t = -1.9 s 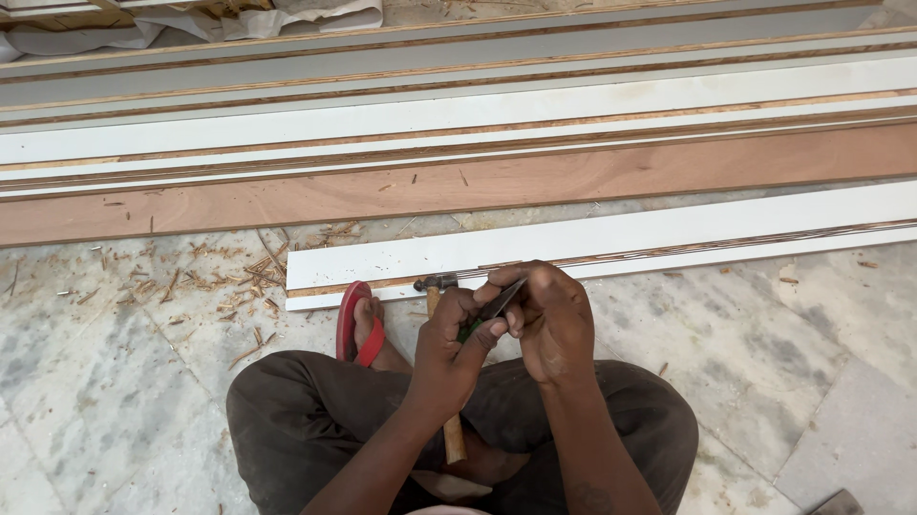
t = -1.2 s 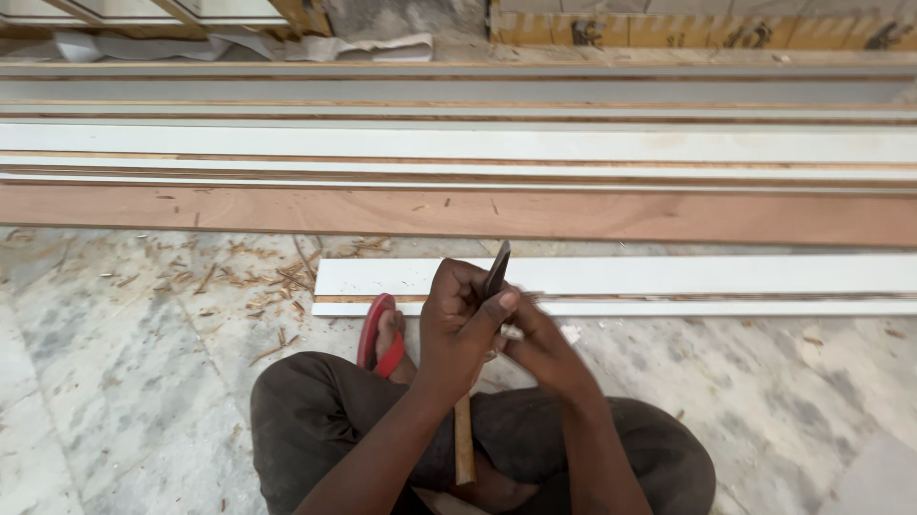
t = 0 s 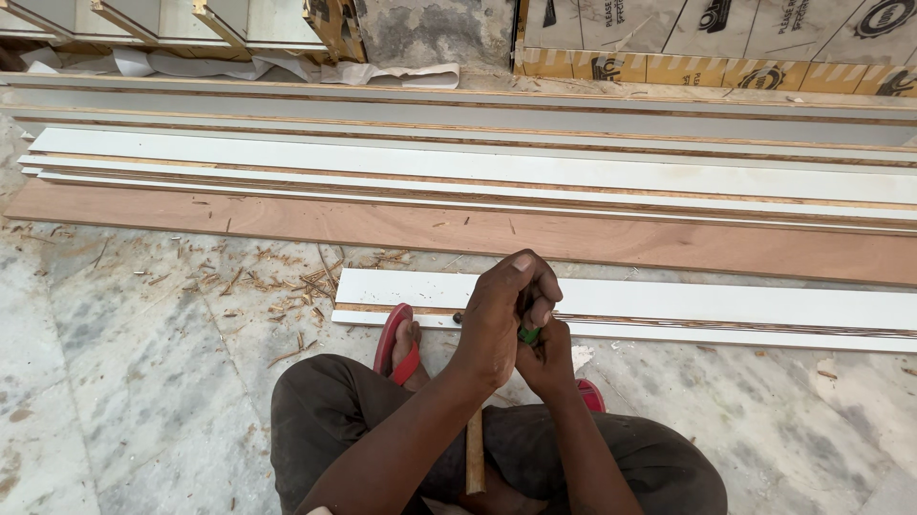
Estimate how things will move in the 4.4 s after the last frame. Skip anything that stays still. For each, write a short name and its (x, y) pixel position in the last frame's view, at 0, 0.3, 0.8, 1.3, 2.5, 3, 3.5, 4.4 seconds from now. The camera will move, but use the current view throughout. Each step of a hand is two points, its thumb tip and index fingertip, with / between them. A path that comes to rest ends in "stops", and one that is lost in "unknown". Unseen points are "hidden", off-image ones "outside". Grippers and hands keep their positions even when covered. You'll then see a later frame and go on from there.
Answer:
green chisel with wooden handle: (530, 326) (532, 328) (530, 331) (527, 301) (456, 248) (444, 241) (498, 268) (506, 283)
ball-peen hammer with wooden handle: (474, 419) (474, 419) (474, 419) (474, 419) (483, 375) (546, 397) (539, 394) (535, 395)
left hand: (519, 259)/(549, 294) (519, 259)/(554, 295) (527, 267)/(552, 302) (491, 323)/(485, 285) (466, 251)/(471, 244) (458, 247)/(455, 234) (504, 271)/(512, 273) (514, 295)/(516, 282)
right hand: (519, 343)/(529, 343) (519, 343)/(530, 344) (521, 346)/(531, 344) (510, 334)/(518, 310) (473, 378)/(497, 357) (537, 360)/(534, 363) (536, 356)/(530, 365) (522, 379)/(527, 379)

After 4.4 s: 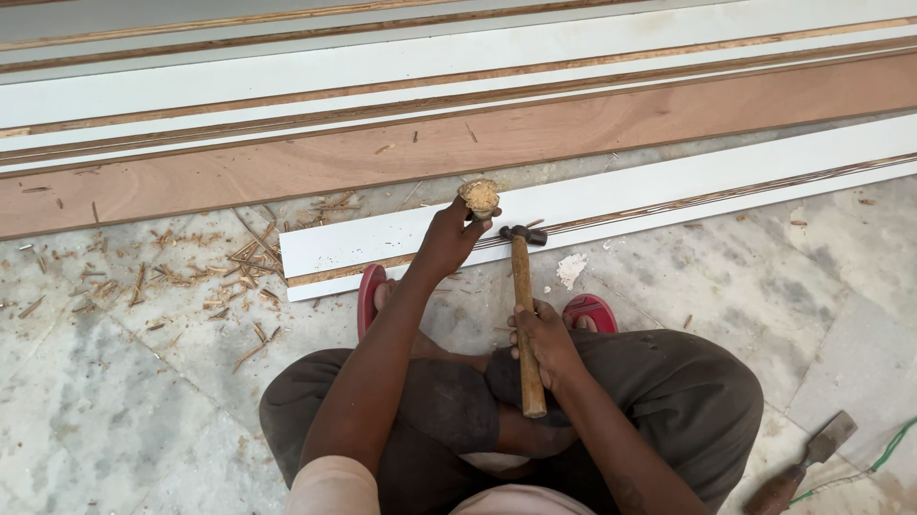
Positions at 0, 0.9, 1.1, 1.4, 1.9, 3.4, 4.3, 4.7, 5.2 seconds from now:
ball-peen hammer with wooden handle: (526, 312) (523, 311) (522, 312) (521, 313) (524, 310) (560, 305) (589, 295) (571, 302) (598, 268)
left hand: (489, 221)/(487, 203) (492, 226)/(487, 207) (493, 227)/(487, 209) (495, 226)/(484, 212) (494, 225)/(482, 209) (497, 224)/(485, 215) (471, 218)/(470, 205) (471, 218)/(471, 201) (481, 224)/(473, 211)
right hand: (517, 309)/(517, 302) (509, 309)/(512, 302) (507, 312)/(513, 303) (506, 313)/(512, 302) (503, 313)/(515, 306) (550, 339)/(554, 342) (585, 335)/(578, 346) (571, 341)/(562, 351) (589, 337)/(591, 330)

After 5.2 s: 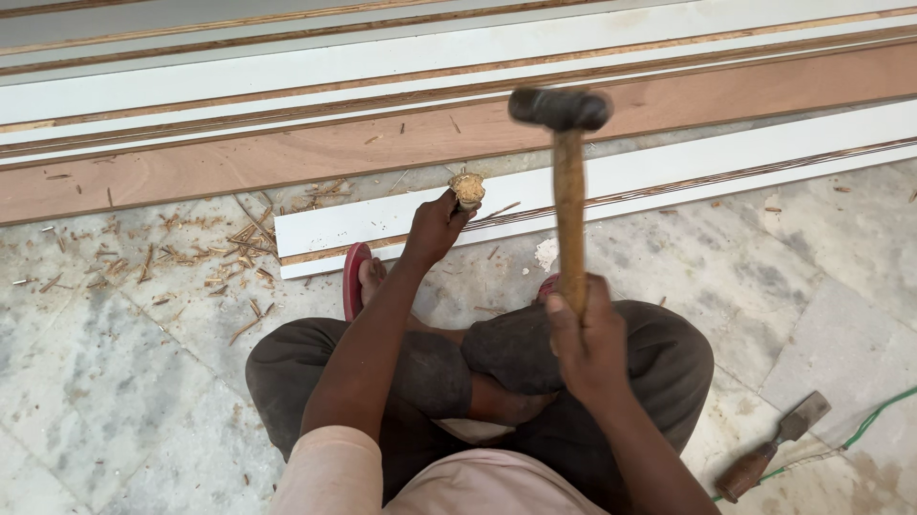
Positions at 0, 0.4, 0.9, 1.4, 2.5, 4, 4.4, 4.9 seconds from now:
green chisel with wooden handle: (461, 200) (457, 197) (485, 197) (500, 199) (484, 203) (490, 214) (488, 211) (477, 211)
ball-peen hammer with wooden handle: (572, 243) (547, 248) (576, 244) (600, 246) (603, 243) (558, 282) (560, 281) (588, 260)
left hand: (472, 210)/(465, 199) (468, 209)/(464, 198) (490, 209)/(486, 188) (502, 211)/(500, 196) (482, 214)/(478, 204) (488, 224)/(488, 215) (485, 222)/(483, 214) (472, 223)/(468, 215)
right hand: (556, 301)/(561, 297) (542, 289)/(545, 291) (568, 271)/(565, 288) (582, 268)/(579, 282) (586, 262)/(582, 277) (546, 293)/(542, 308) (550, 292)/(546, 306) (574, 273)/(569, 283)

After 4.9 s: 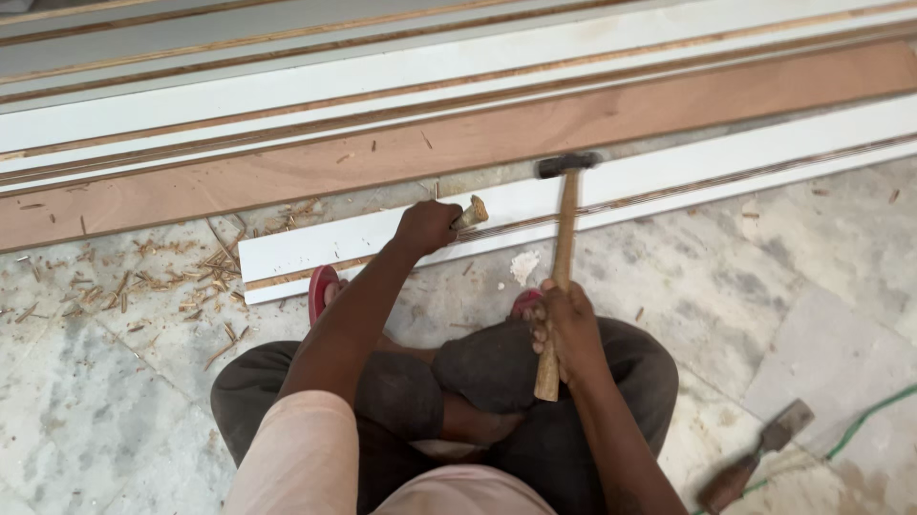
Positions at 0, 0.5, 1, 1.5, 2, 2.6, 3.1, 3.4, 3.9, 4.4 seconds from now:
green chisel with wooden handle: (458, 222) (460, 217) (460, 218) (448, 233) (454, 215) (431, 212) (445, 218) (445, 219) (442, 234) (443, 220)
ball-peen hammer with wooden handle: (562, 269) (575, 260) (530, 286) (533, 296) (594, 258) (551, 272) (574, 260) (507, 291) (508, 301) (581, 250)
left hand: (453, 234)/(450, 226) (461, 231)/(457, 217) (460, 231)/(458, 217) (441, 242)/(440, 234) (457, 228)/(452, 214) (436, 227)/(427, 216) (448, 230)/(442, 217) (451, 231)/(444, 220) (435, 241)/(434, 236) (445, 234)/(438, 222)
right hand: (547, 282)/(544, 292) (559, 274)/(559, 287) (519, 304)/(520, 312) (524, 313)/(521, 317) (576, 273)/(573, 286) (539, 291)/(537, 300) (558, 282)/(558, 294) (493, 313)/(498, 324) (495, 320)/(503, 331) (564, 273)/(562, 285)

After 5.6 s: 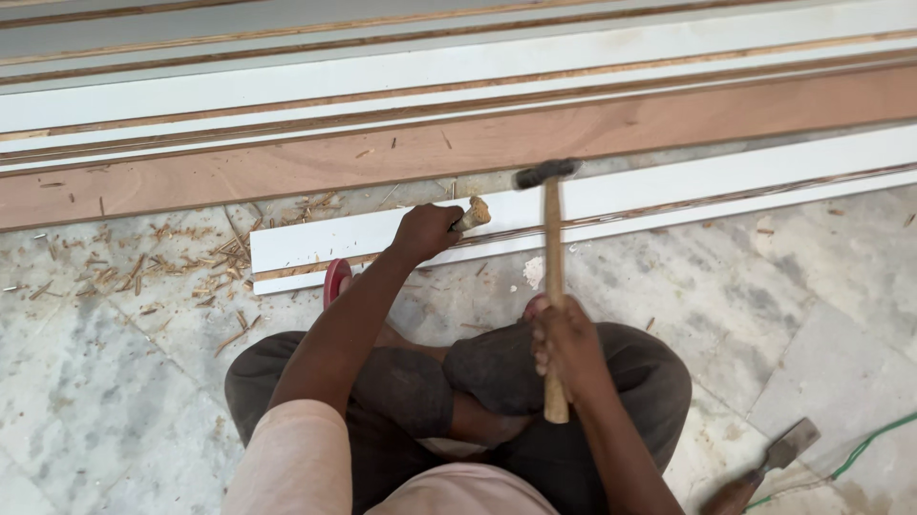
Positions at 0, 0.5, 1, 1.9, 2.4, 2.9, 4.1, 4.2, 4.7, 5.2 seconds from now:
green chisel with wooden handle: (460, 223) (432, 231) (454, 221) (430, 242) (440, 219) (444, 223) (450, 223) (447, 226) (446, 226) (429, 243)
ball-peen hammer with wooden handle: (553, 282) (528, 290) (589, 261) (511, 312) (609, 240) (523, 291) (556, 263) (506, 295) (514, 301) (501, 307)
left hand: (459, 236)/(457, 226) (425, 237)/(423, 233) (454, 235)/(452, 214) (427, 247)/(426, 238) (442, 234)/(436, 217) (446, 237)/(441, 221) (449, 238)/(445, 223) (447, 240)/(445, 224) (446, 239)/(444, 227) (423, 242)/(424, 241)
right hand: (544, 301)/(543, 307) (518, 317)/(519, 330) (573, 286)/(572, 299) (500, 328)/(507, 341) (587, 272)/(585, 284) (511, 317)/(517, 323) (532, 300)/(529, 299) (504, 318)/(507, 318) (507, 315)/(511, 323) (491, 324)/(494, 333)

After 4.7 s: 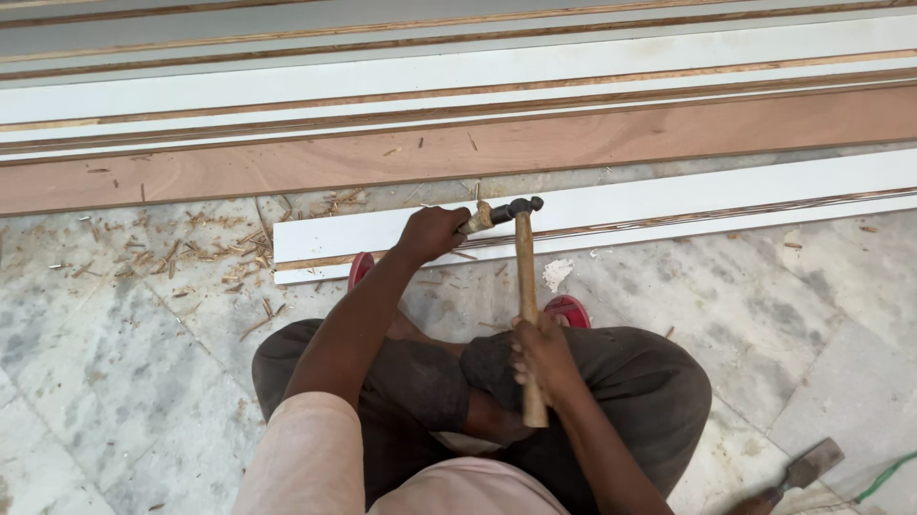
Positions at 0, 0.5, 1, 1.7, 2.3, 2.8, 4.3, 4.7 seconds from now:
green chisel with wooden handle: (464, 225) (446, 241) (447, 247) (374, 191) (486, 205) (488, 208) (505, 215) (488, 206)
ball-peen hammer with wooden handle: (529, 302) (516, 307) (573, 272) (565, 277) (563, 272) (560, 274) (654, 257) (633, 273)
left hand: (464, 237)/(462, 225) (440, 240)/(441, 238) (464, 255)/(468, 246) (387, 195)/(380, 178) (498, 221)/(487, 202) (500, 222)/(488, 205) (508, 231)/(503, 214) (497, 222)/(485, 211)
right hand: (521, 315)/(525, 323) (505, 323)/(507, 333) (553, 286)/(555, 297) (550, 282)/(552, 292) (547, 278)/(551, 288) (543, 283)/(546, 293) (595, 302)/(594, 305) (605, 308)/(604, 311)

